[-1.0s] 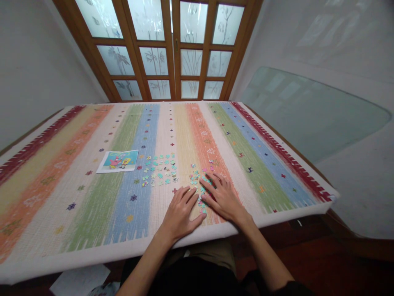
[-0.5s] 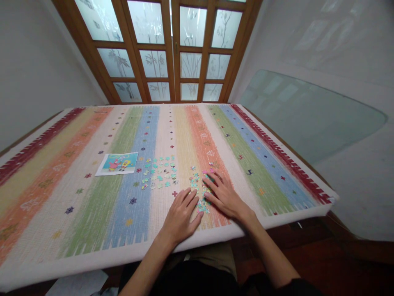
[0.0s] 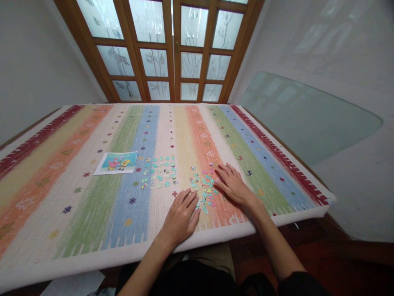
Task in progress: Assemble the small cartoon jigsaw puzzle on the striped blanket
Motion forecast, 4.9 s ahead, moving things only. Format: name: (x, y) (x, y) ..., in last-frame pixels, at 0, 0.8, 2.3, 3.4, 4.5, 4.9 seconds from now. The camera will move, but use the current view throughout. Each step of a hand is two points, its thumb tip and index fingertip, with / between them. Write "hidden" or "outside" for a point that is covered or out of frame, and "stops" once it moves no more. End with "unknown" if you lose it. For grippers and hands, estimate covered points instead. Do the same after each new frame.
right hand: (215, 183)/(213, 171) (218, 175)/(212, 172) (215, 178)/(209, 178) (213, 181)/(207, 182) stops

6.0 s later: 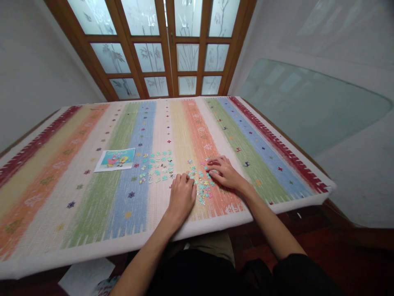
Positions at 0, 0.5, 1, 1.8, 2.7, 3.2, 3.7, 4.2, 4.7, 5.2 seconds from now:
pile of colorful puzzle pieces: (202, 181) (202, 181) (202, 181) (200, 182) (201, 185) (200, 183) (200, 182) (199, 179) (203, 176) (218, 162)
small turquoise puzzle piece: (188, 176) (177, 182) (140, 187) (140, 182) stops
small turquoise and yellow puzzle piece: hidden (185, 187) (185, 187) (184, 187) (164, 183) (140, 188) stops
left hand: (194, 185)/(195, 187) (177, 183)/(178, 185) (138, 188)/(139, 189) (187, 203)/(186, 192) (163, 190)/(166, 184) (136, 190)/(140, 185) (134, 190)/(139, 187) stops
right hand: (210, 172)/(206, 174) (211, 172)/(207, 173) (211, 171)/(206, 168) (193, 185)/(187, 165) (192, 198)/(182, 186) (194, 191)/(185, 182) (193, 197)/(184, 183) (194, 193)/(184, 180) (194, 184)/(187, 174) (209, 165)/(204, 156)

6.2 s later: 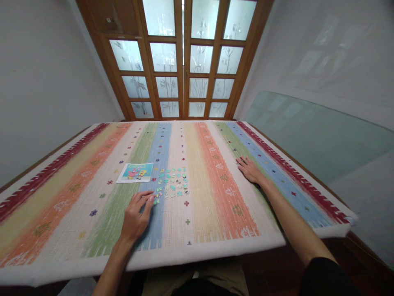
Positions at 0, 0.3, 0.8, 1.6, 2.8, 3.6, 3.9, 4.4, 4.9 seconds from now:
small pale blue edge puzzle piece: hidden (186, 191) (186, 191) (186, 191) (186, 191) (186, 192) (188, 192) (193, 190) (196, 189)
left hand: (151, 199)/(156, 198) (143, 181)/(147, 181) (153, 163)/(150, 174) (156, 174)/(159, 172) (150, 175)/(160, 170) (161, 184)/(161, 186) (162, 191)/(163, 193) (165, 198)/(165, 197) (164, 192)/(165, 198)
right hand: (238, 166)/(235, 160) (238, 165)/(235, 160) (237, 164)/(234, 160) (223, 180)/(222, 187) (208, 184)/(209, 190) (187, 196)/(190, 195) (192, 194)/(191, 195) (195, 194)/(192, 194) (199, 193)/(198, 192)

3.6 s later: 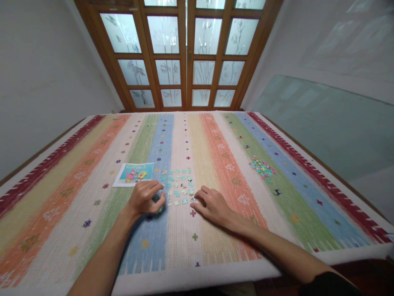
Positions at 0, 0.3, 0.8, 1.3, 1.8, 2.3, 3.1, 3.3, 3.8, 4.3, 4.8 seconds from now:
small pale blue edge puzzle piece: (192, 200) (195, 200) (200, 198) (204, 197) (208, 200) (204, 203) (203, 203) (203, 203) (207, 200) stops
small pale patterned edge puzzle piece: (169, 204) (169, 204) (169, 204) (169, 201) (198, 202) (199, 202) (199, 202) (199, 202) (199, 201) (201, 199) (203, 198)
small dark patterned puzzle piece: (183, 186) (183, 186) (183, 186) (183, 186) (183, 186) (183, 186) (183, 186) (183, 186) (183, 186) (184, 185) (203, 188)
left hand: (162, 191)/(163, 193) (164, 200)/(165, 202) (168, 206)/(168, 204) (167, 200)/(169, 205) (197, 206)/(195, 211) (198, 205)/(194, 210) (198, 205)/(194, 211) (198, 205)/(194, 210) (198, 205)/(194, 209) (202, 211)/(199, 210) (202, 211)/(200, 208)
right hand: (193, 203)/(196, 201) (199, 201)/(197, 201) (203, 201)/(199, 200) (206, 200)/(205, 198) (214, 202)/(209, 199) (209, 205)/(206, 203) (206, 203)/(203, 203) (206, 203)/(203, 203) (201, 194)/(198, 196) (184, 186)/(185, 187) (202, 186)/(200, 187)

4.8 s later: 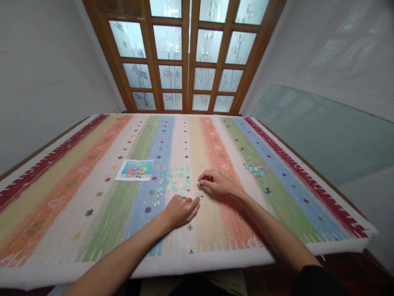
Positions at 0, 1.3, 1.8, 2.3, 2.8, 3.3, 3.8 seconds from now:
small dark patterned puzzle piece: (199, 184) (204, 195) stops
small yellowish edge puzzle piece: (156, 167) (156, 167) (156, 167) (156, 167) (158, 168) (163, 168) (197, 196)
left hand: (198, 205)/(196, 203) (199, 205)/(200, 201) (199, 205)/(200, 201) (180, 184)/(181, 175) (163, 169)/(160, 169) (164, 168)/(163, 169) (196, 195)/(198, 198)
right hand: (199, 182)/(197, 183) (207, 195)/(203, 196) (208, 197)/(204, 196) (210, 197)/(205, 196) stops

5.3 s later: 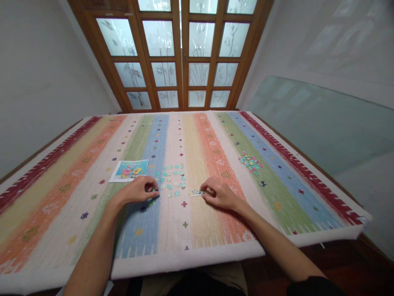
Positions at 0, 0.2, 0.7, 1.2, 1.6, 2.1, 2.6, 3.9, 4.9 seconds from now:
small yellow and turquoise puzzle piece: (155, 190) (155, 192) (157, 191) (187, 193) stops
left hand: (159, 194)/(156, 193) (157, 196)/(153, 196) (157, 193)/(157, 197) (184, 196)/(188, 196) (187, 200)/(189, 202) (189, 195)/(189, 195) (188, 194)/(189, 195) (190, 196)/(189, 195) (161, 176)/(166, 170)

